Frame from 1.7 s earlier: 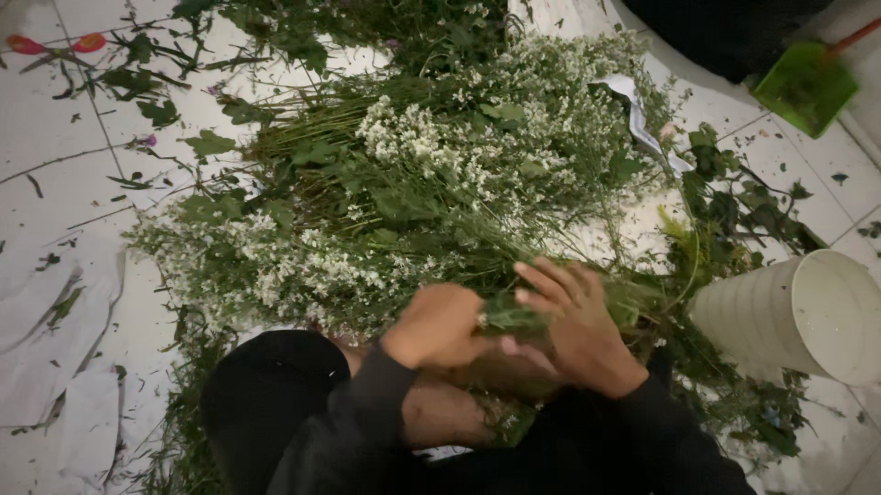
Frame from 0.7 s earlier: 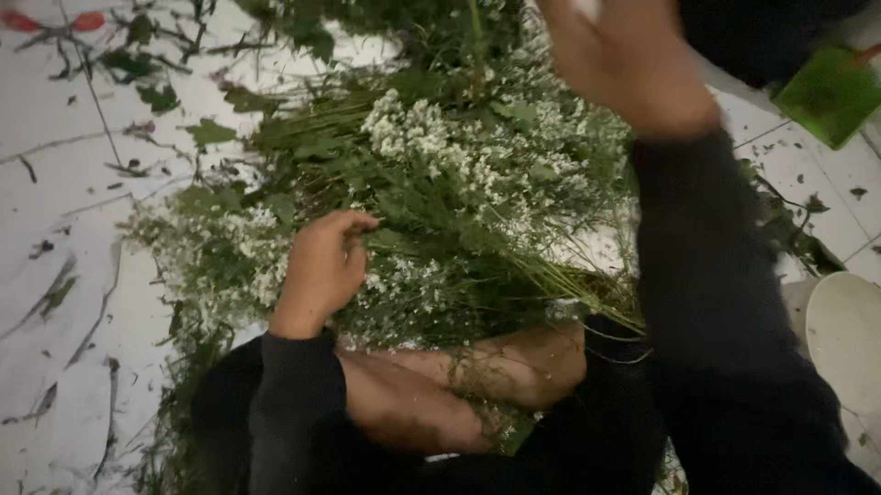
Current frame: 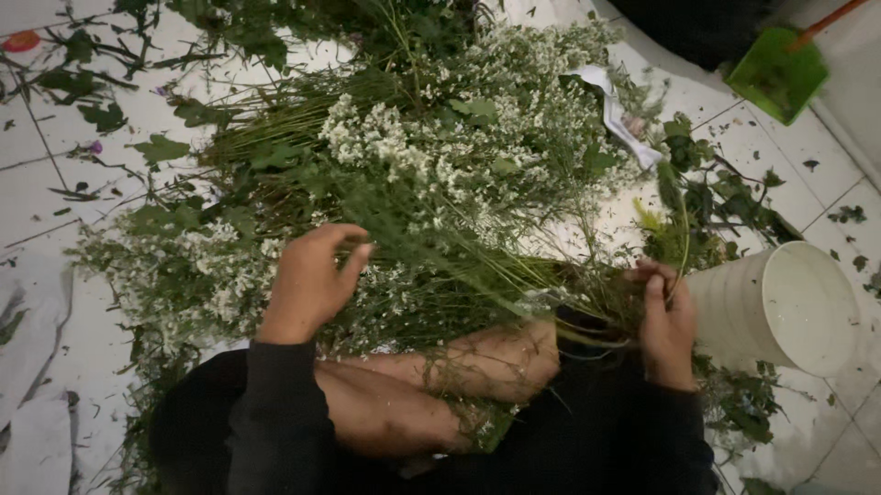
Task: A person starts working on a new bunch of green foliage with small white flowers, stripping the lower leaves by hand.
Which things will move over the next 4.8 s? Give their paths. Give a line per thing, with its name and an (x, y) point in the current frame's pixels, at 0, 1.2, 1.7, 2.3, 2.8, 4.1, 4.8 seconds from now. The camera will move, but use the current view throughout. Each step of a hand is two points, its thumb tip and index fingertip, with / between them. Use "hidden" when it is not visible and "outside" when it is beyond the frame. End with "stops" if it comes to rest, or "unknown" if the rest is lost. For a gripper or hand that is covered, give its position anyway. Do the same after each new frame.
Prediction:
branching bunch of small white flowers: (434, 220) (409, 212) (413, 221) (422, 226) (428, 236) (416, 242) (422, 238)
left hand: (372, 253)/(370, 243) (551, 371)/(535, 354) (543, 400)/(516, 376) (557, 410)/(565, 382) (540, 435)/(554, 368) (453, 272)/(482, 233) (538, 361)/(524, 332)
right hand: (660, 284)/(636, 270) (796, 447)/(776, 479) (552, 83)/(567, 17) (520, 311)/(509, 313) (599, 313)/(583, 292) (592, 348)/(576, 358) (603, 347)/(584, 355)

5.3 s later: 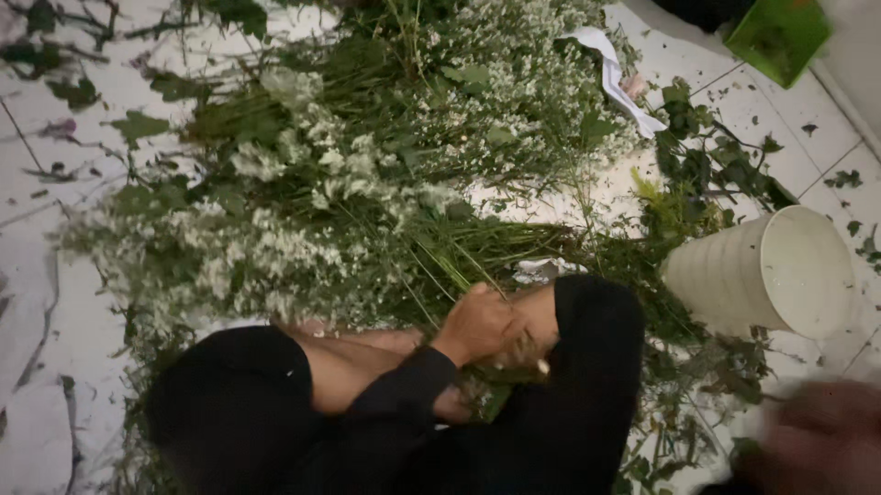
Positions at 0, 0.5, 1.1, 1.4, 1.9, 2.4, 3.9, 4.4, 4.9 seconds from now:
branching bunch of small white flowers: (385, 213) (392, 217) (390, 211) (364, 245) (364, 248) (371, 250) (342, 272) (314, 253) (334, 266)
left hand: (527, 328)/(520, 341) (548, 351)/(514, 355) (554, 365)/(523, 363) (553, 346)/(539, 327) (545, 390)/(533, 332) (553, 382)/(525, 350) (475, 353)/(457, 370) (511, 326)/(493, 321) (535, 340)/(509, 334)
right hand: (814, 332)/(707, 364) (847, 168)/(823, 186) (537, 318)/(529, 327) (590, 315)/(575, 316) (650, 313)/(630, 320) (742, 278)/(781, 286) (746, 299)/(722, 299) (796, 288)/(788, 300) (656, 250)/(788, 163)

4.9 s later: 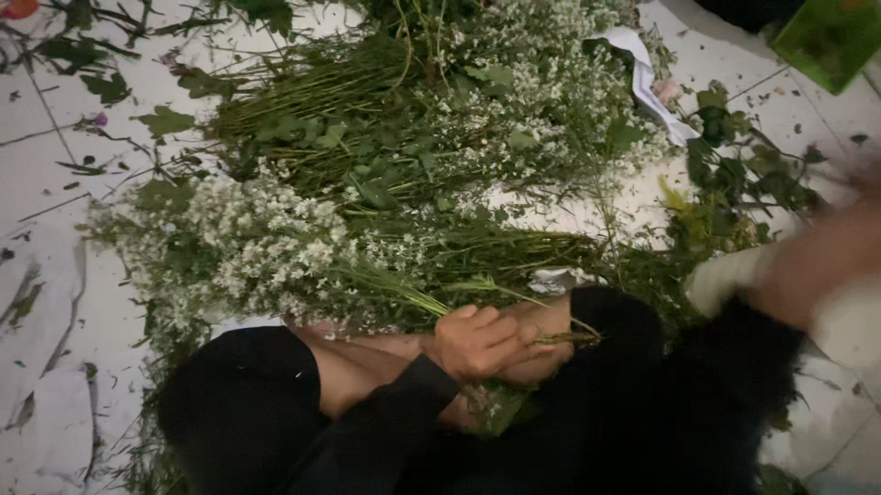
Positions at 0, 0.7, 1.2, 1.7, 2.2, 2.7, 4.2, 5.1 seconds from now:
branching bunch of small white flowers: (344, 268) (352, 264) (347, 262) (373, 255) (442, 194) (397, 228) (329, 242) (308, 214)
left hand: (546, 354)/(519, 346) (560, 349)/(527, 344) (549, 351)/(534, 338) (540, 360)/(533, 344) (547, 382)/(522, 371) (451, 248)/(487, 250) (384, 219)/(431, 242) (441, 249)/(440, 261)
right hand: (681, 269)/(836, 181) (653, 337)/(652, 352) unknown

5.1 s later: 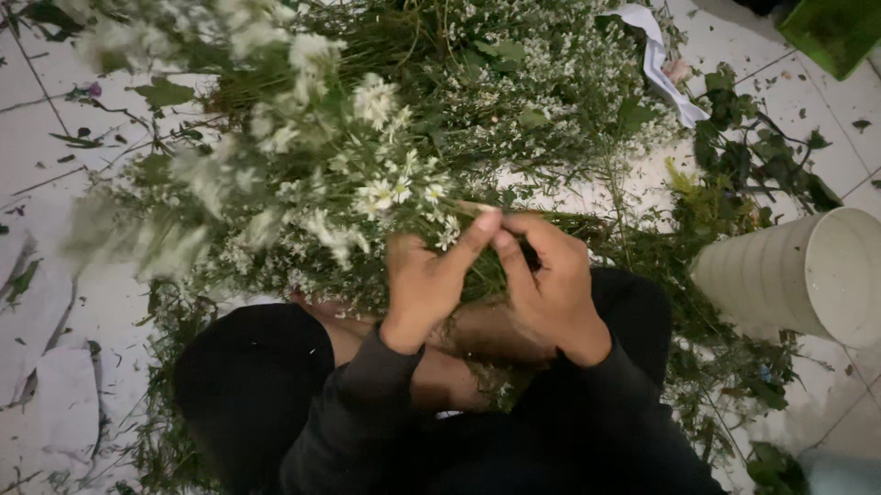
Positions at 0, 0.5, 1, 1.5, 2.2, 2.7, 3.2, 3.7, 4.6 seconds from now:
branching bunch of small white flowers: (330, 179) (302, 177) (336, 183) (328, 180) (383, 185) (385, 227) (411, 264) (417, 280) (397, 226)
left hand: (469, 217)/(464, 232) (363, 173)/(384, 220) (457, 221)/(438, 251) (448, 206)/(438, 273) (445, 210)/(414, 251) (435, 231)/(401, 263) (463, 291)/(458, 264) (454, 286)/(462, 290) (461, 251)/(451, 265)
right hand: (503, 237)/(489, 234) (547, 274)/(549, 278) (467, 270)/(473, 241) (509, 279)/(503, 279) (574, 296)/(567, 293) (576, 341)/(574, 301) (497, 385)/(510, 326) (530, 396)/(495, 372) (527, 380)/(516, 359)

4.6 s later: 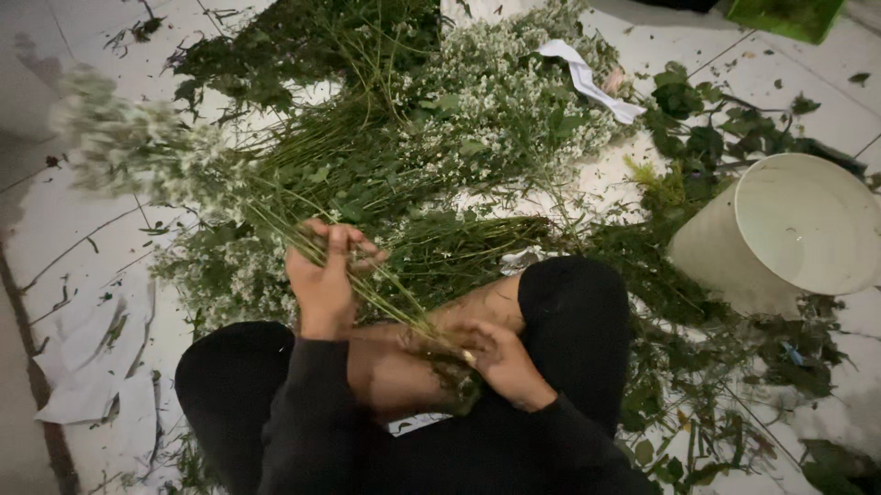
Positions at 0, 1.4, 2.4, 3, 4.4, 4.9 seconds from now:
branching bunch of small white flowers: (262, 213) (547, 129) (520, 102) stops
long white-flowered stem: hidden hidden (399, 244) (462, 114) (329, 233) (346, 219)
left hand: (340, 235)/(333, 246) (274, 284)/(267, 288) (281, 288)/(278, 291) (287, 282)/(283, 292) (368, 230)/(392, 234) (390, 241)/(346, 249)
right hand: (467, 358)/(454, 340) (616, 257)/(640, 244) (486, 240)/(475, 217) (524, 174)/(528, 171) (564, 150)/(562, 160) (507, 170)/(495, 173)

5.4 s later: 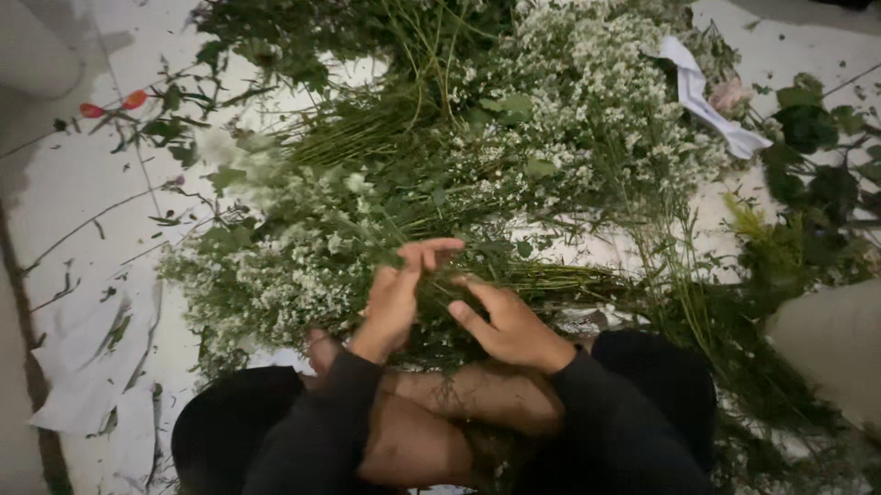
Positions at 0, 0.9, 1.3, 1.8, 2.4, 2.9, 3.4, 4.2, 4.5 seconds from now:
long white-flowered stem: (365, 227) (308, 246) (284, 271) (310, 269) (327, 254) (686, 150) (636, 163) stops
thin white-flowered sprig: hidden (368, 231) (374, 236) (374, 236) (374, 236) (374, 250) (363, 257) (301, 234) (340, 216)
left hand: (434, 258)/(460, 271) (288, 219)/(349, 258) (226, 238)/(267, 277) (236, 243)/(271, 264) (351, 229)/(369, 258) (428, 261)/(443, 278) (416, 288)/(409, 327) (358, 245)/(405, 258) (427, 268)/(460, 284)
right hand: (450, 308)/(440, 298) (463, 345)/(461, 365) (482, 324)/(482, 349) (558, 264)/(563, 267) (467, 326)/(458, 297) (723, 284)/(708, 282) (551, 330)/(555, 299) (467, 343)/(448, 349) (428, 299)/(418, 278)

